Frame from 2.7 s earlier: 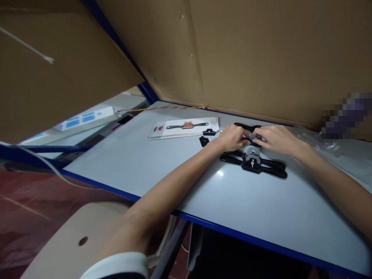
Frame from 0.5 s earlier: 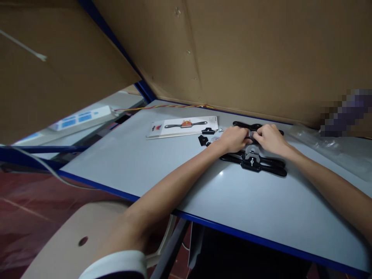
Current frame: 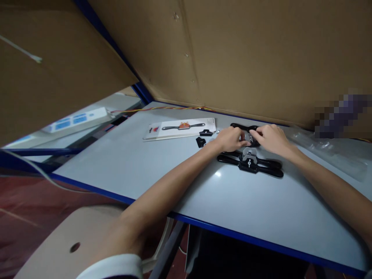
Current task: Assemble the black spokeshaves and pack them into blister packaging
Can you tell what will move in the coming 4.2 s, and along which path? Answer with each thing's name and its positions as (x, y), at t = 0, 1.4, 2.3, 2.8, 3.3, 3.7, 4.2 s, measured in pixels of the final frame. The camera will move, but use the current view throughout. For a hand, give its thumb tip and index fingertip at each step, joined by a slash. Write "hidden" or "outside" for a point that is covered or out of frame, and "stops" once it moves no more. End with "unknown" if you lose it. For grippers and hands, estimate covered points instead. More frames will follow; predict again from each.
black spokeshave with steel blade: (249, 140) (250, 148) (250, 148) (250, 148) (250, 148) (249, 148) (251, 142)
black spokeshave with steel blade: (249, 159) (249, 159) (249, 159) (249, 159) (249, 159) (250, 157) (252, 147)
black spokeshave cap plate: hidden hidden (207, 139) (212, 138) (218, 139) (227, 135) (217, 138)
left hand: (248, 144)/(242, 143) (216, 147)/(211, 141) (205, 138)/(199, 135) (210, 142)/(212, 131) (215, 142)/(216, 132) (234, 140)/(230, 138) (217, 146)/(219, 141)
right hand: (252, 131)/(255, 140) (259, 137)/(261, 137) (264, 126)/(262, 127) (257, 135)/(258, 138) (251, 143)/(253, 143) (248, 152)/(252, 148) (254, 141)/(256, 142)

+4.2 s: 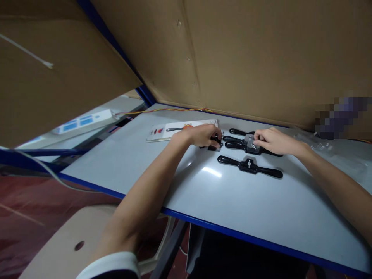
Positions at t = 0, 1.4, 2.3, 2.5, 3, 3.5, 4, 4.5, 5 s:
black spokeshave cap plate: (217, 139) (243, 145) (241, 145) hidden hidden hidden hidden hidden hidden
left hand: (218, 146)/(219, 142) (242, 150)/(244, 151) stops
right hand: (254, 142)/(256, 143) (260, 147)/(256, 150) (258, 149)/(255, 151) (255, 149)/(252, 150) (256, 151)/(253, 155) (259, 150)/(256, 158) (255, 149)/(251, 151) (257, 148)/(254, 154) (255, 148)/(249, 149)

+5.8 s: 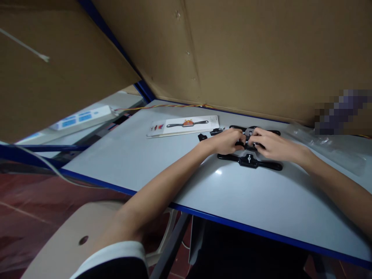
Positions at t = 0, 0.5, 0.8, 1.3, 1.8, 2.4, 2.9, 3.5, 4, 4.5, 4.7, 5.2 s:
left hand: (241, 147)/(242, 147) (241, 148)/(242, 148) (242, 147)/(242, 147) (240, 147)/(241, 147) (241, 148)/(241, 148) (242, 149)/(241, 148) (242, 149)/(241, 148) (241, 149)/(241, 148) (242, 150)/(241, 148) (245, 147)/(244, 147) (254, 139)/(253, 140) (247, 141)/(247, 135)
right hand: (253, 146)/(250, 148) (256, 144)/(253, 149) (255, 142)/(248, 146) (251, 144)/(251, 146) (255, 142)/(250, 148) (252, 145)/(251, 147) (255, 144)/(247, 146) (256, 143)/(249, 145) (253, 144)/(250, 145) (257, 135)/(255, 137) (263, 131)/(262, 133) (262, 138)/(257, 138)

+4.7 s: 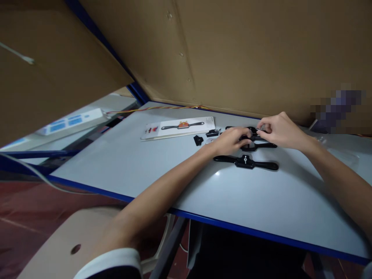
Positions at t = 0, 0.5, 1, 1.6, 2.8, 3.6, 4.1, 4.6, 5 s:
left hand: (250, 140)/(250, 141) (243, 142)/(244, 136) (245, 148)/(242, 140) (242, 151)/(238, 146) (242, 147)/(236, 145) (243, 145)/(246, 136) (243, 143)/(246, 136) (243, 144)/(246, 137) (242, 145)/(245, 137)
right hand: (259, 132)/(258, 133) (258, 139)/(254, 139) (248, 141)/(249, 143) (250, 146)/(251, 146) (248, 141)/(250, 140) (254, 140)/(250, 140) (250, 140)/(250, 145) (250, 140)/(250, 143) (248, 144)/(251, 146)

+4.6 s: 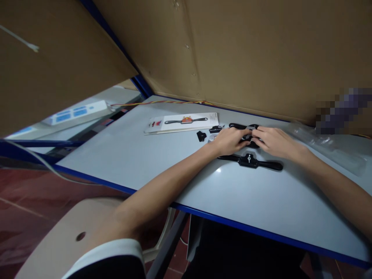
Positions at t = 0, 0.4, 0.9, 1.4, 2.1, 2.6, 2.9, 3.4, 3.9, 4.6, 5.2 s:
left hand: (247, 142)/(249, 135) (245, 143)/(249, 135) (246, 146)/(249, 135) (246, 148)/(243, 142) (246, 148)/(245, 143) (245, 149)/(245, 144) (245, 149)/(244, 144) (245, 148)/(245, 143) (243, 147)/(242, 143) unknown
right hand: (254, 138)/(254, 141) (251, 142)/(254, 144) (250, 138)/(252, 144) (253, 145)/(258, 149) (255, 138)/(259, 144) (250, 143)/(253, 142) (253, 143)/(256, 146) (254, 139)/(255, 141) (255, 140)/(253, 145) (255, 134)/(255, 131) (252, 134)/(256, 137)

